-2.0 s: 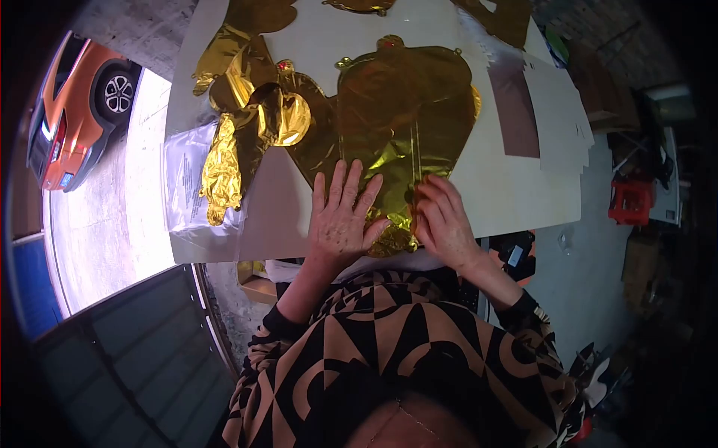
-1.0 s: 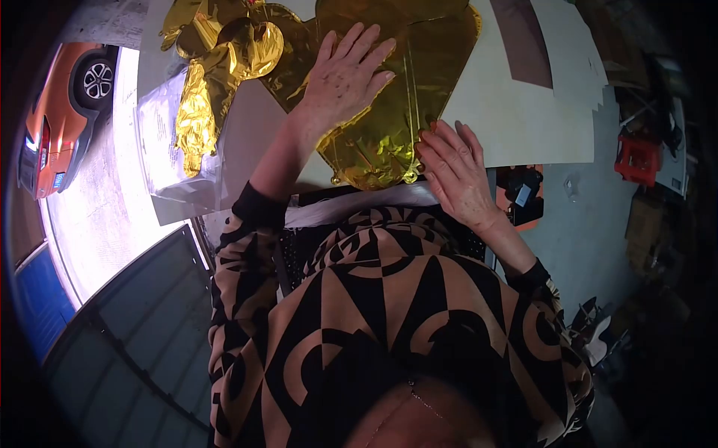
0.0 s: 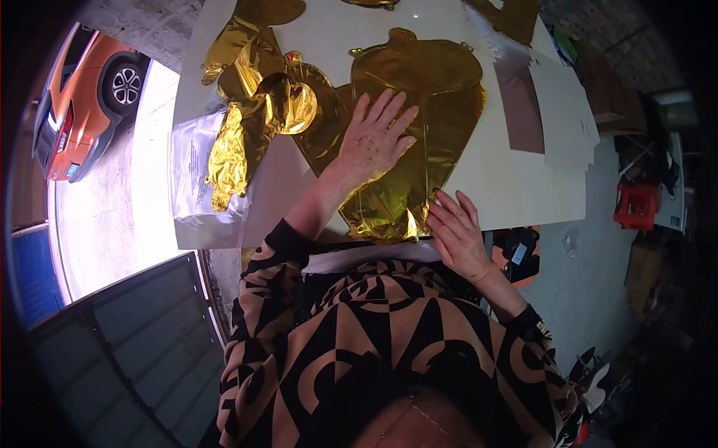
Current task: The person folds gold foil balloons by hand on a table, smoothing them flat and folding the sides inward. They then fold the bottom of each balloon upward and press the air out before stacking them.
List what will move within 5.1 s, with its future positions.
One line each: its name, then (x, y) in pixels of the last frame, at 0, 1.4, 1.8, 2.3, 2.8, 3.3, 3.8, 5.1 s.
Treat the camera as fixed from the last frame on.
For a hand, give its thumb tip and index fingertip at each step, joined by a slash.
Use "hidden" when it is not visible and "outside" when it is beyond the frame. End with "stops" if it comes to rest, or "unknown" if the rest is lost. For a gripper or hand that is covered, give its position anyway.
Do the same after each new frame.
left hand: (413, 141)/(415, 110) (367, 50)/(361, 49) (368, 50)/(363, 50) (371, 50)/(362, 51) (362, 52)/(359, 53) stops
right hand: (437, 235)/(429, 218) (470, 66)/(486, 66) (455, 60)/(473, 54) (465, 59)/(475, 52) (476, 66)/(482, 64) (478, 66)/(483, 65) (475, 60)/(482, 65) (473, 57)/(484, 57)

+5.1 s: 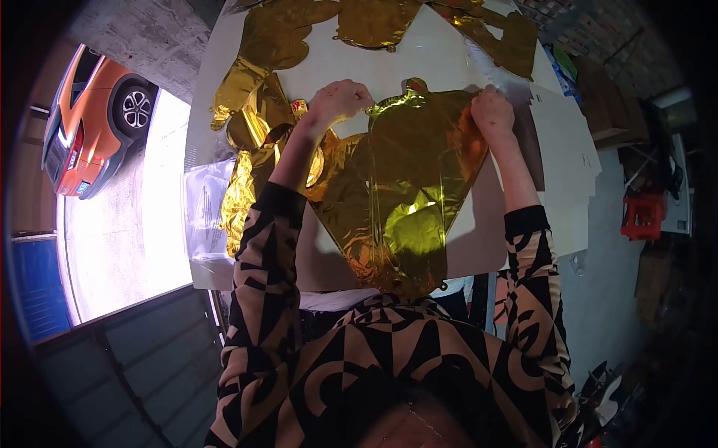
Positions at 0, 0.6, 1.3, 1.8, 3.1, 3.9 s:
gold foil balloon: (412, 181) (408, 184) (405, 184) (404, 184) (395, 180) hidden
left hand: (369, 104)/(365, 103) (363, 108)/(361, 107) (355, 103)/(348, 106) (365, 106)/(358, 106) (346, 109)/(339, 112) unknown
right hand: (476, 96)/(486, 95) (403, 108)/(395, 98) (405, 107)/(396, 99) (402, 106)/(387, 96) (395, 185)/(383, 153) unknown

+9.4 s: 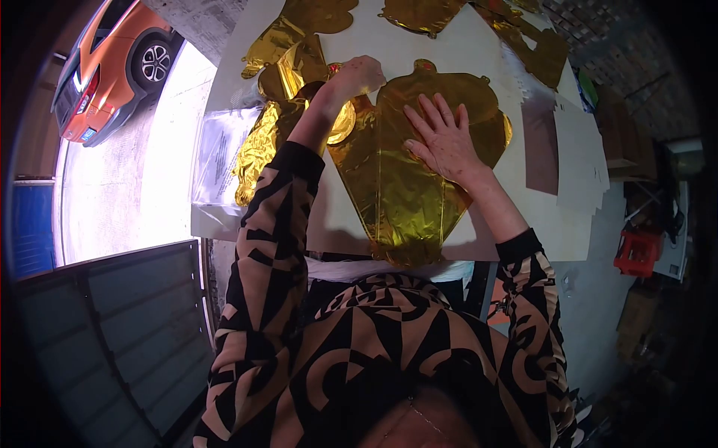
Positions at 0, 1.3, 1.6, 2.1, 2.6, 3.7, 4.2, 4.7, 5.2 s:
gold foil balloon with long neck tab: (285, 108) (285, 108) (286, 114) (291, 105) (366, 103) (426, 162) stops
left hand: (379, 82)/(376, 81) (288, 77)/(283, 76) (264, 105)/(260, 103) (260, 95)/(254, 78) (295, 142)/(304, 129) (393, 218)/(388, 205) (392, 226)/(382, 209) (393, 198)/(397, 170) (409, 201)/(420, 173)
right hand: (408, 143)/(410, 108) (366, 117)/(363, 77) (313, 84)/(307, 61) (321, 33)/(313, 32) (426, 29)/(419, 28) (473, 74)/(474, 77) (468, 76)/(469, 79) (473, 79)/(475, 86) (473, 78)/(475, 84)

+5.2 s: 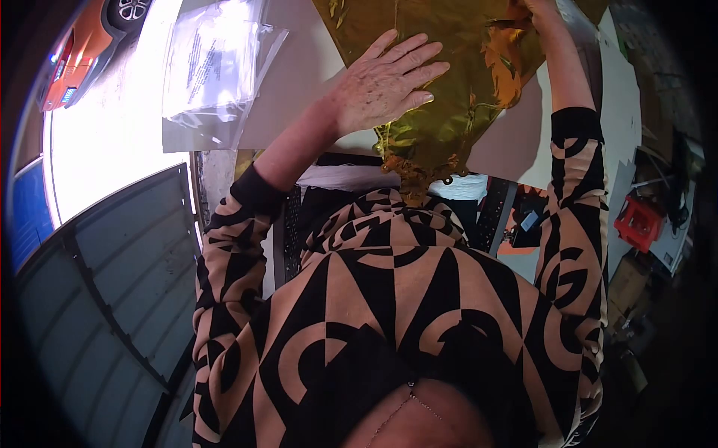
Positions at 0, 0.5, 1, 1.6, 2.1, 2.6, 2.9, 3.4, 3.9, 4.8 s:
gold foil balloon with long neck tab: (443, 54) (446, 60) (438, 74) (439, 75) (440, 76) (444, 77) (441, 75) (439, 77) (437, 74) (431, 69)
left hand: (428, 94)/(444, 63) (425, 95)/(441, 60) (373, 179)/(381, 143) (377, 174)/(383, 139) (378, 174)/(383, 139) (378, 173)/(380, 145) (379, 172)/(380, 153) (380, 164)/(379, 156) (373, 158)/(374, 154) (369, 156)/(372, 145)
right hand: outside (523, 14)/(534, 6) (460, 195)/(464, 187) (420, 188)/(409, 198) (434, 185)/(422, 194) (454, 181)/(441, 194) (439, 183)/(428, 197) (437, 185)/(424, 197) (427, 179)/(415, 195) (420, 179)/(403, 185)

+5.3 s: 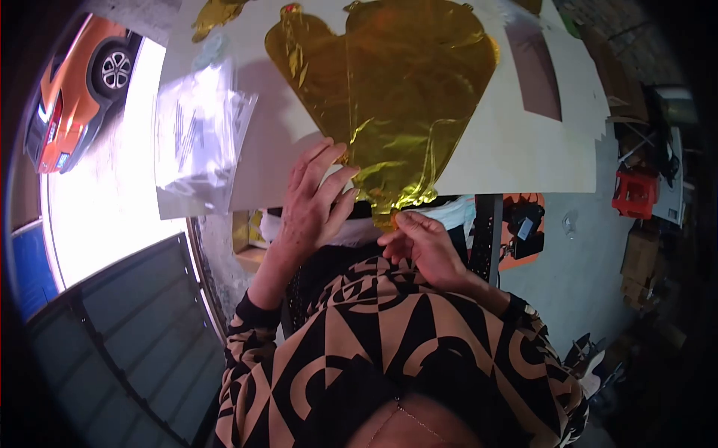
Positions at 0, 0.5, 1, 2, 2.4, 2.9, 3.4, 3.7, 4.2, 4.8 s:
left hand: (352, 191)/(355, 169) (413, 112)/(415, 65) (424, 80)/(415, 38) (424, 67)/(412, 31) unknown
right hand: (402, 214)/(389, 227) (449, 206)/(438, 206) (482, 63)/(488, 53) (461, 17)/(478, 16) (462, 17)/(471, 12) outside (436, 25)/(425, 17) (427, 36)/(420, 24) (425, 46)/(420, 31) (432, 51)/(427, 41)

